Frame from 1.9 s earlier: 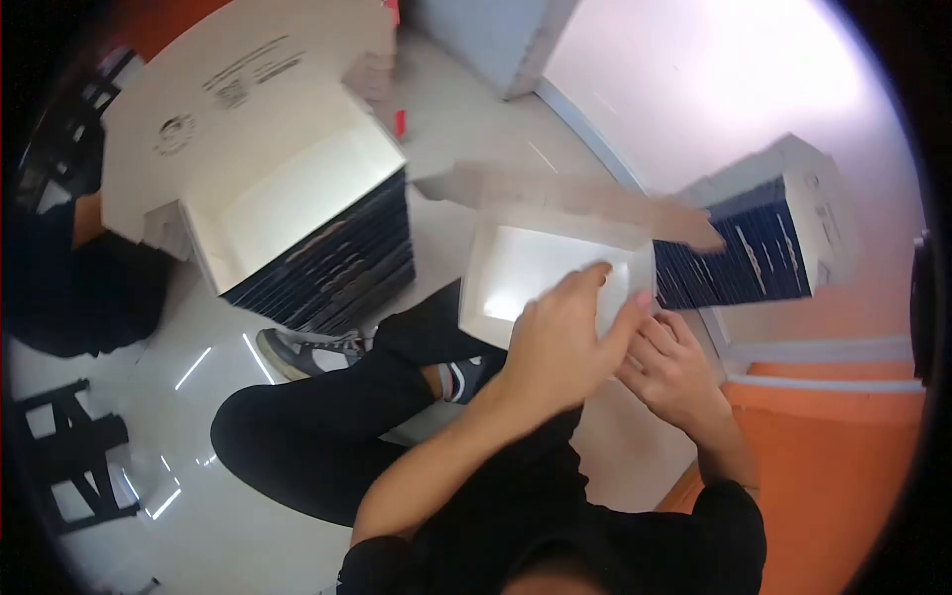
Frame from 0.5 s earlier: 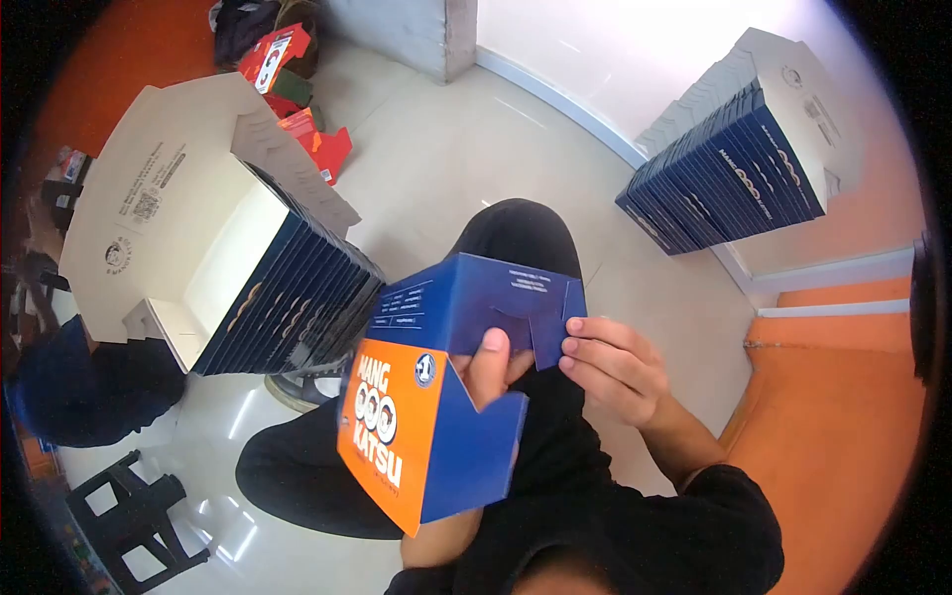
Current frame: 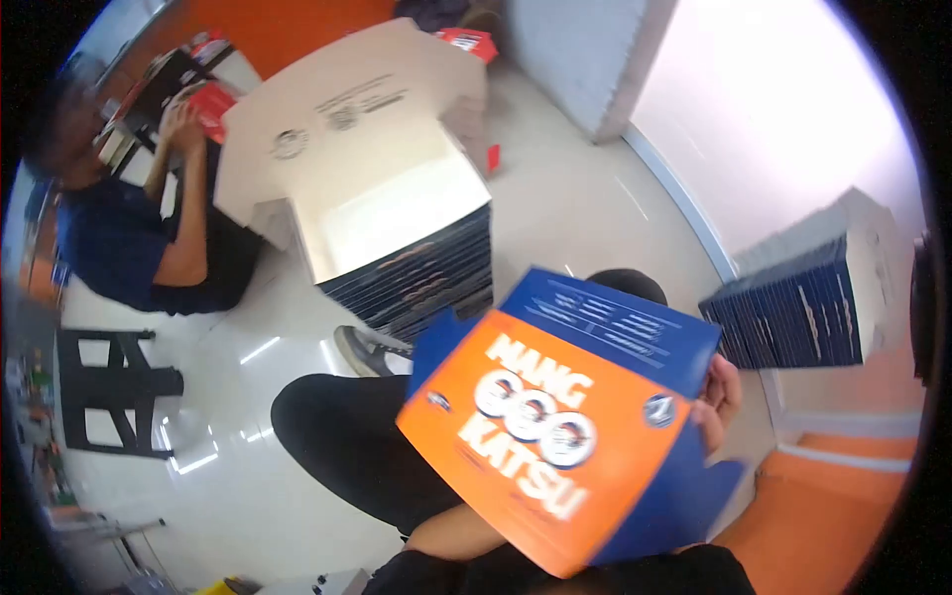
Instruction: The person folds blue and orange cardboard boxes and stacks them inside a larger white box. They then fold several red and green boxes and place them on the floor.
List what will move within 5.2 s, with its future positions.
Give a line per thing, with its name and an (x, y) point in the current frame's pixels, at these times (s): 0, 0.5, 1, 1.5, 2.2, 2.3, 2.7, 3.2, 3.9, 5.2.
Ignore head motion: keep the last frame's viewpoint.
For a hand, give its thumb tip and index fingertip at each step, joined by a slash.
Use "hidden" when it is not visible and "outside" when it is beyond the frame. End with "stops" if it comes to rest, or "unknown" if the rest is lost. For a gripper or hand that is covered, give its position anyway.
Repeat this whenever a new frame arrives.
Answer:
blue and orange cardboard box: (562, 409) (455, 156) (360, 171) (365, 170) (399, 117) (406, 109) (411, 127) (408, 125) (405, 128) (351, 192)
stack of nested blue and orange boxes: (399, 245) (399, 245) (399, 245) (399, 245) (399, 245) (399, 245) (399, 245) (399, 245) (399, 245) (385, 272)
left hand: (642, 440)/(647, 408) (440, 378)/(299, 225) (326, 267)/(286, 226) (324, 271)/(287, 236) (450, 192)/(485, 153) (448, 184)/(482, 152) (437, 210)/(475, 185) (451, 223)/(475, 199) (412, 162)/(444, 144) (264, 213)/(284, 166)
right hand: (675, 417)/(705, 381) (628, 128)/(588, 101) (475, 104)/(459, 92) (459, 153)/(456, 97) (500, 215)/(473, 135) (494, 215)/(474, 134) (499, 212)/(507, 193) (497, 214)/(496, 199) (475, 204)/(482, 195) (469, 177)/(417, 130)

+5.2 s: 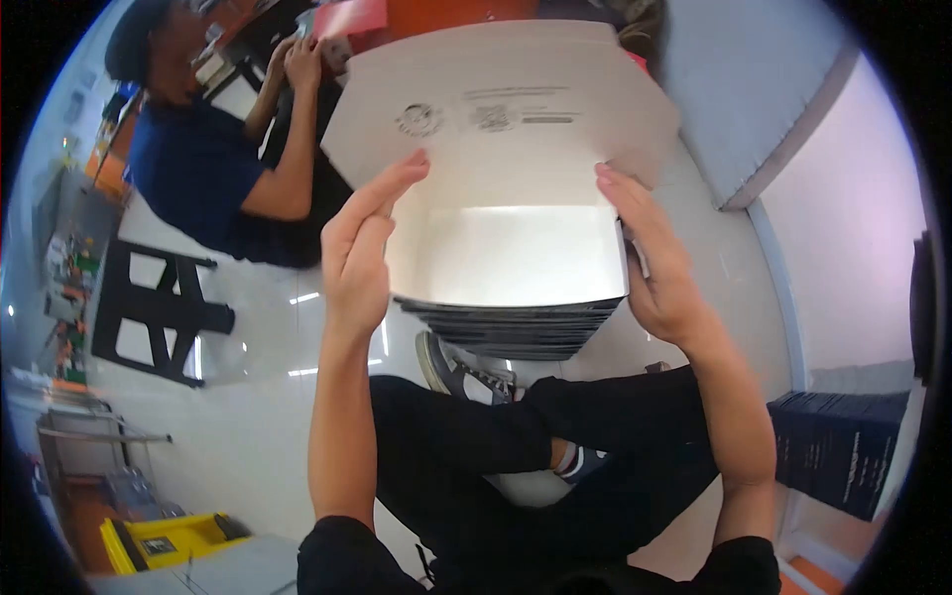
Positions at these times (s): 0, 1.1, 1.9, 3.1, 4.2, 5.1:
blue and orange cardboard box: (506, 231) (682, 243) (606, 244) hidden hidden hidden
stack of nested blue and orange boxes: (506, 315) (636, 269) (595, 303) (552, 291) (497, 287) (505, 312)
blue and orange cardboard box: hidden (483, 208) (284, 221) (538, 218) (567, 205) (637, 243)
left hand: (387, 222)/(425, 170) (463, 246)/(448, 262) (203, 324)/(202, 316) (551, 361)/(552, 271) (499, 319)/(516, 313) (660, 219)/(701, 198)
right hand: (634, 249)/(602, 182) (749, 280)/(738, 235) (704, 289)/(707, 250) (613, 339)/(676, 138) (612, 319)/(651, 210) (646, 352)/(678, 268)

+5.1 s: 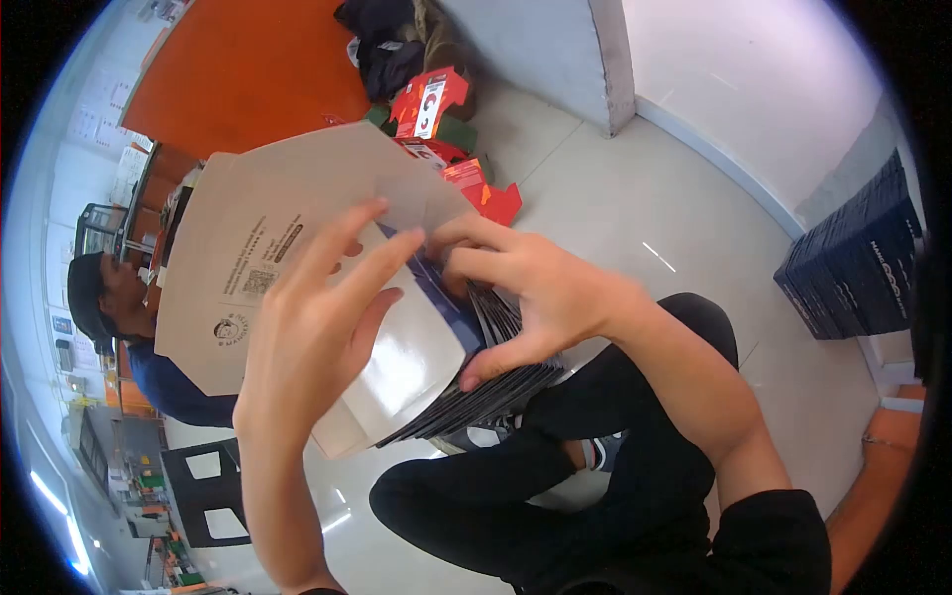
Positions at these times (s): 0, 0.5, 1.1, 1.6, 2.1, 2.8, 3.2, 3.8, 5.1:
stack of nested blue and orange boxes: (461, 364) (466, 331) (442, 339) (398, 389) (406, 406) (407, 403) (411, 400) (592, 448) (586, 436)
blue and orange cardboard box: (379, 320) (387, 312) (378, 316) (370, 343) (378, 364) (393, 366) (399, 383) (746, 513) (704, 499)
left hand: (388, 286)/(397, 247) (399, 281)/(411, 262) (314, 328)/(312, 288) (321, 345)/(322, 318) (282, 344)/(286, 327) (312, 419)/(307, 354) (334, 441)/(316, 373) (374, 570)/(347, 544) (448, 327)/(448, 323)
right hand: (474, 377)/(464, 290) (469, 368)/(466, 273) (465, 367)/(452, 271) (435, 341)/(404, 265) (449, 331)/(423, 277) (474, 321)/(427, 274) (489, 360)/(452, 273) (642, 410)/(672, 340) (651, 593)/(671, 518)

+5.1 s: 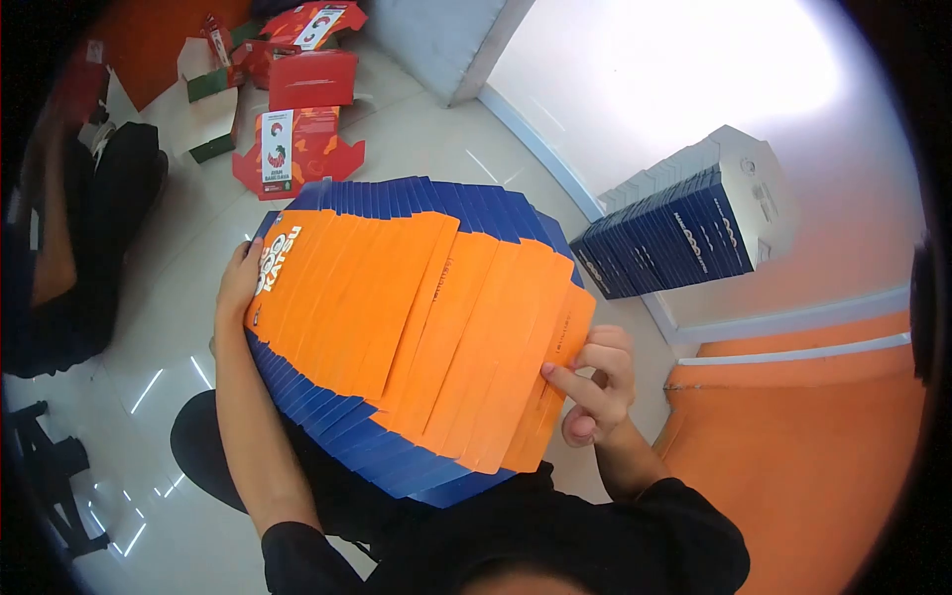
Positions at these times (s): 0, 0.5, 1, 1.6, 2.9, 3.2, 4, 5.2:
stack of nested blue and orange boxes: (416, 327) (416, 330) (417, 322) (401, 320) (380, 327) (376, 330) (374, 325) (367, 328)
right hand: (570, 433)/(554, 354) (531, 406)/(534, 349) (522, 396)/(513, 349) (510, 406)/(502, 355) (451, 388)/(428, 323) (435, 376)/(426, 329) (418, 392)/(400, 326) (374, 382)/(353, 312)

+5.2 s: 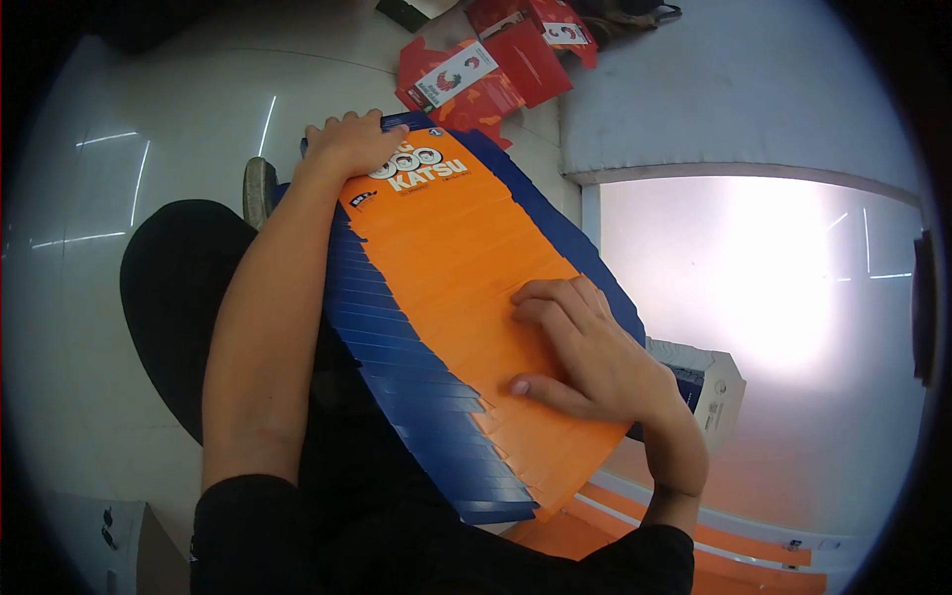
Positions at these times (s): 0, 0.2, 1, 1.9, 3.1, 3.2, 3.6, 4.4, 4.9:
stack of nested blue and orange boxes: (469, 312) (468, 310) (468, 307) (466, 310) (453, 305) (453, 305) (456, 304) (431, 321) (435, 300)
blue and orange cardboard box: hidden hidden hidden hidden hidden hidden hidden (520, 449) (471, 420)
right hand: (514, 384)/(524, 307) (506, 373)/(511, 292) (488, 337)/(490, 267) (463, 303)/(456, 247) (441, 287)/(440, 230) (439, 280)/(437, 221) (430, 272)/(426, 215) (695, 321)/(676, 260) (565, 342)/(574, 281)

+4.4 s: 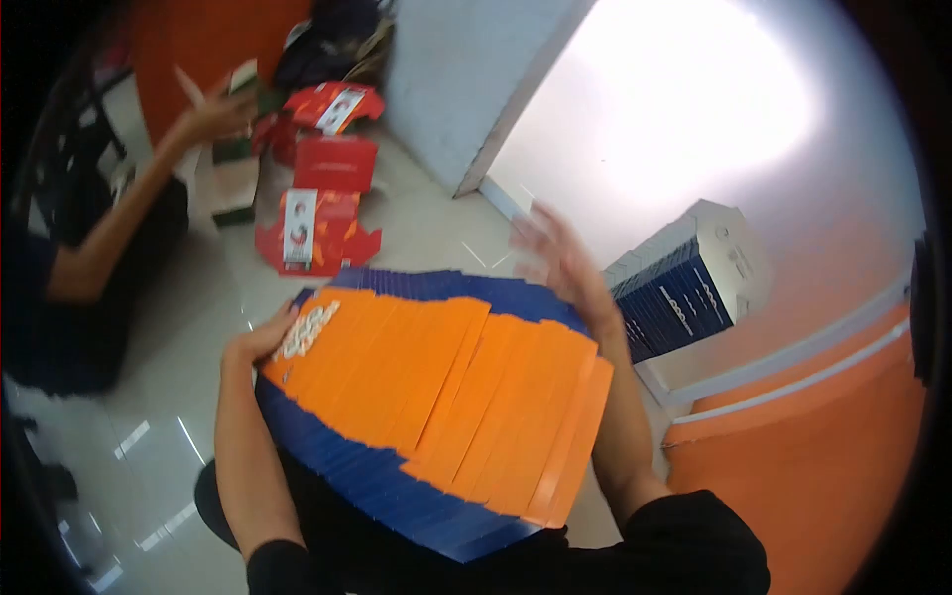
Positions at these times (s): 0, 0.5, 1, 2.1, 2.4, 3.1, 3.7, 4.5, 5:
stack of nested blue and orange boxes: (431, 402) (391, 401) (324, 307) (248, 269) (326, 260) (581, 226) (598, 226) stops
blue and orange cardboard box: (577, 439) (500, 455) (349, 314) (236, 213) (326, 200) (617, 197) (639, 192) stops
left hand: (298, 304)/(293, 298) (296, 299)/(298, 306) (210, 306)/(226, 306) (202, 301)/(231, 280) (290, 292)/(313, 276) (476, 280)/(461, 286) (404, 337)/(400, 340) (399, 337)/(395, 340) (395, 337)/(390, 340)
right hand: (566, 252)/(529, 207) (488, 361)/(464, 308) (393, 237)/(387, 220) (342, 219)/(302, 249) (428, 205)/(391, 228) (614, 246)/(628, 231) (625, 226)/(637, 208) (698, 242)/(698, 233) (714, 249)/(710, 241)

